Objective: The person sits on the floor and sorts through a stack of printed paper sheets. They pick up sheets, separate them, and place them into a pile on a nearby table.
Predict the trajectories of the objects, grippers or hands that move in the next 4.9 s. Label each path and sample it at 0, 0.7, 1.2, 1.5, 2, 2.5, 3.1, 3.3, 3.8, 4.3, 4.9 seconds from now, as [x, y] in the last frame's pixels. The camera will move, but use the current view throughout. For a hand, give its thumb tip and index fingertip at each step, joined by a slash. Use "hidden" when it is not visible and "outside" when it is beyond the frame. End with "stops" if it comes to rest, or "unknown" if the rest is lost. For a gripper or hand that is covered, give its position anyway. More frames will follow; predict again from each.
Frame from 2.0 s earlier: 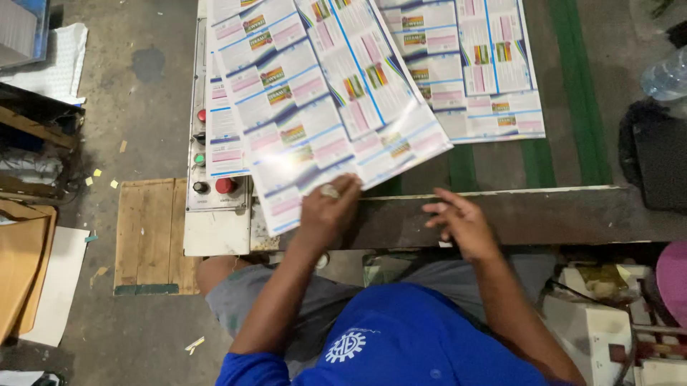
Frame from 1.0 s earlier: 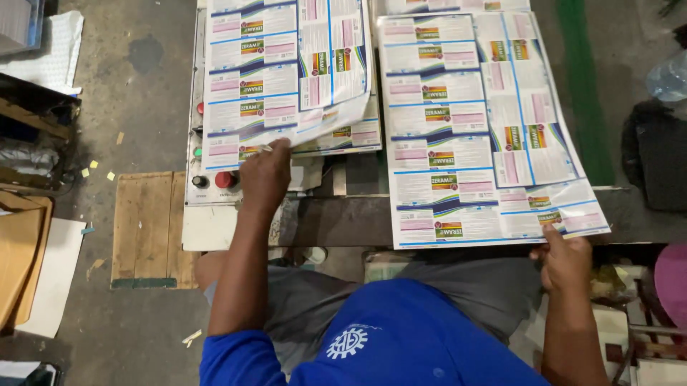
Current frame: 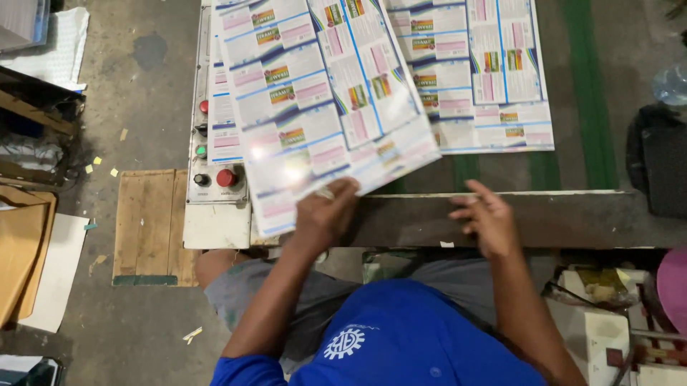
printed paper sheet: [320, 99] [437, 123] [486, 138] [476, 105] [458, 23] [458, 23] [458, 23] [458, 23] hidden hidden hidden
printed paper sheet: [223, 118] [223, 118] [295, 65] [299, 77] [301, 91] [414, 107] [497, 140] [489, 141] [474, 93] [470, 57] [473, 31]
printed paper sheet: hidden hidden hidden hidden [212, 135] [212, 135] [292, 71] [292, 79] [294, 87] [298, 91] [340, 122]
left hand: [352, 198]/[355, 186] [326, 163]/[296, 127] [292, 141]/[291, 139] [306, 163]/[305, 154] [321, 176]/[331, 160] [369, 198]/[369, 176] [300, 146]/[300, 140] [303, 151]/[301, 151] [311, 165]/[308, 161] [318, 177]/[315, 171] [404, 225]/[404, 206]
right hand: [471, 199]/[470, 182] [527, 211]/[524, 205] [545, 239]/[542, 236] [521, 202]/[517, 197] [485, 203]/[487, 186] [479, 200]/[474, 193] [554, 241]/[548, 236] [544, 240]/[537, 237] [522, 185]/[519, 178] [512, 143]/[509, 137] [433, 196]/[427, 189]

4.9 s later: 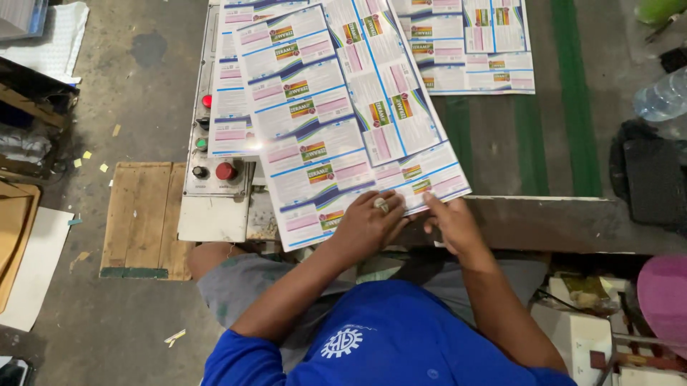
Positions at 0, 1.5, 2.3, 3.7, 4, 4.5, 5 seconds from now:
printed paper sheet: [343, 116] [460, 55] [478, 17] hidden hidden hidden hidden
printed paper sheet: [231, 80] [285, 63] [393, 124] [476, 52] [476, 52] [476, 52] hidden
printed paper sheet: hidden hidden [249, 63] [331, 98] [379, 104] [479, 131] [470, 130]
printed paper sheet: hidden hidden hidden [227, 103] [227, 103] [227, 103] [301, 81]
left hand: [401, 221]/[401, 203] [282, 146]/[281, 141] [338, 170]/[336, 153] [354, 199]/[364, 182] [386, 202]/[388, 182] [313, 159]/[305, 135] [305, 163]/[302, 157]
right hand: [428, 196]/[422, 190] [517, 139]/[512, 136] [484, 200]/[481, 195] [460, 198]/[456, 183] [456, 193]/[455, 185] [544, 229]/[544, 223] [524, 223]/[522, 218]

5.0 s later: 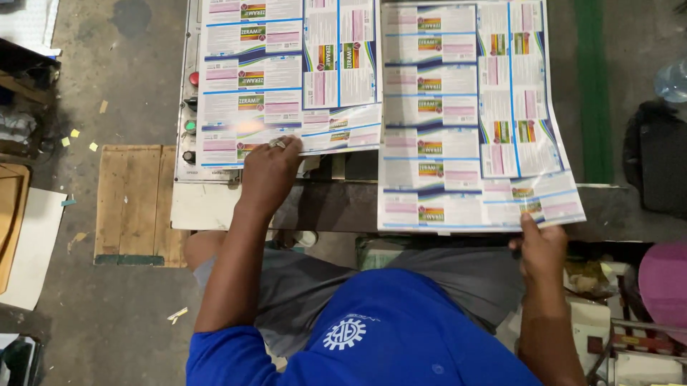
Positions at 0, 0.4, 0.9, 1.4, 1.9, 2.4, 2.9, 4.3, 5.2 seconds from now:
printed paper sheet: [474, 116] [473, 73] [496, 64] hidden hidden hidden hidden hidden hidden
printed paper sheet: [292, 66] [290, 61] [365, 118] [464, 121] [485, 132] [485, 102] [485, 48] hidden hidden
printed paper sheet: hidden hidden [213, 132] [213, 132] [213, 132] [213, 132] [303, 85] [488, 123] outside
printed paper sheet: hidden hidden hidden hidden hidden hidden hidden [276, 73] [241, 75]
left hand: [299, 154]/[296, 148] [278, 146]/[279, 134] [391, 229]/[394, 206] [183, 144]/[172, 144] [194, 151]/[185, 153] [218, 141]/[193, 127] [307, 148]/[301, 142] [311, 128]/[320, 115] [322, 140]/[325, 131]
right hand: [526, 215]/[524, 209] [525, 183]/[526, 170] [427, 208]/[420, 197] [525, 223]/[526, 216] [535, 235]/[536, 227] [527, 190]/[526, 183] [523, 174]/[534, 159] [538, 220]/[534, 214] [475, 139]/[478, 124]

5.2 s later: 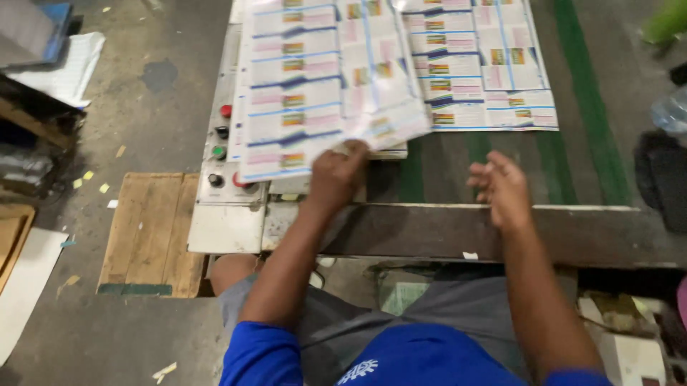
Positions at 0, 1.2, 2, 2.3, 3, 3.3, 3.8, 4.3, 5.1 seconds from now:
printed paper sheet: [327, 70] [488, 152] [440, 40] [440, 40] [440, 40] hidden hidden hidden hidden
printed paper sheet: hidden [322, 80] [320, 62] [368, 106] [506, 133] [497, 142] [490, 79] [509, 54] hidden
printed paper sheet: hidden hidden hidden [252, 89] [252, 89] [325, 84] [332, 74] [383, 107] [517, 143]
left hand: [357, 157]/[360, 149] [338, 156]/[343, 136] [340, 155]/[342, 143] [408, 210]/[410, 193] [353, 171]/[340, 141] [338, 156]/[340, 145] [338, 154]/[340, 147] [411, 206]/[418, 187] [344, 151]/[349, 137]
right hand: [489, 167]/[490, 156] [579, 247]/[577, 238] [499, 177]/[501, 164] [441, 197]/[432, 192] [565, 236]/[565, 226] [553, 237]/[551, 227] [532, 152]/[529, 149] [440, 196]/[432, 190] [569, 239]/[566, 233]

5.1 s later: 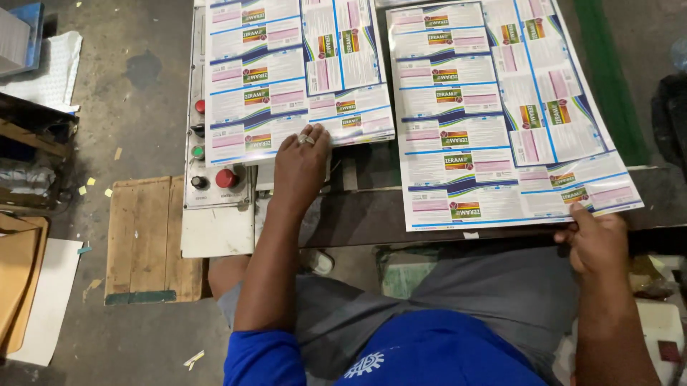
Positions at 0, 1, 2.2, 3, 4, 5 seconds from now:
printed paper sheet: [505, 113] [470, 31] hidden hidden hidden hidden
printed paper sheet: [295, 62] [317, 86] [490, 115] [443, 15] hidden hidden
printed paper sheet: hidden [213, 114] [287, 81] [285, 97] [499, 140] [435, 24]
printed paper sheet: hidden hidden hidden [206, 121] [206, 121] [277, 86]
left hand: [321, 148]/[324, 132] [370, 181]/[373, 168] [319, 150]/[319, 149] [369, 188]/[371, 170] [328, 162]/[319, 146] [355, 174]/[355, 163]
right hand: [575, 204]/[571, 198] [459, 185]/[456, 170] [568, 201]/[563, 194] [474, 192]/[468, 177] [596, 229]/[594, 221] [451, 183]/[448, 166]

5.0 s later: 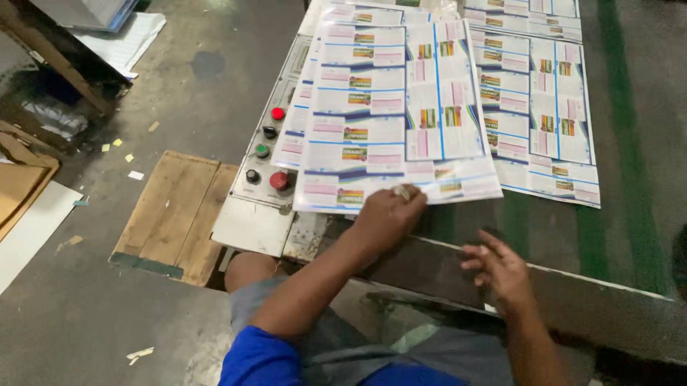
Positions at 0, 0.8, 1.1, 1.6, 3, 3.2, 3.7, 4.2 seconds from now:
printed paper sheet: [397, 113] [532, 189] [536, 204] [522, 151] [511, 43] [511, 43] hidden hidden
printed paper sheet: [297, 113] [297, 113] [297, 113] [375, 102] [538, 202] [530, 222] [528, 178] [512, 113]
printed paper sheet: hidden hidden hidden hidden [373, 96] [373, 96] [383, 119] [376, 98]
left hand: [416, 209]/[421, 199] [386, 207]/[374, 158] [380, 193]/[372, 163] [370, 176]/[368, 174] [386, 193]/[373, 155] [384, 185]/[372, 165] [381, 182]/[375, 178] [370, 180]/[375, 169]
right hand: [483, 249]/[481, 234] [575, 307]/[575, 296] [575, 314]/[575, 303] [555, 239]/[549, 236] [577, 276]/[581, 269] [566, 272]/[569, 268] [556, 258]/[558, 251] [550, 207]/[550, 202]

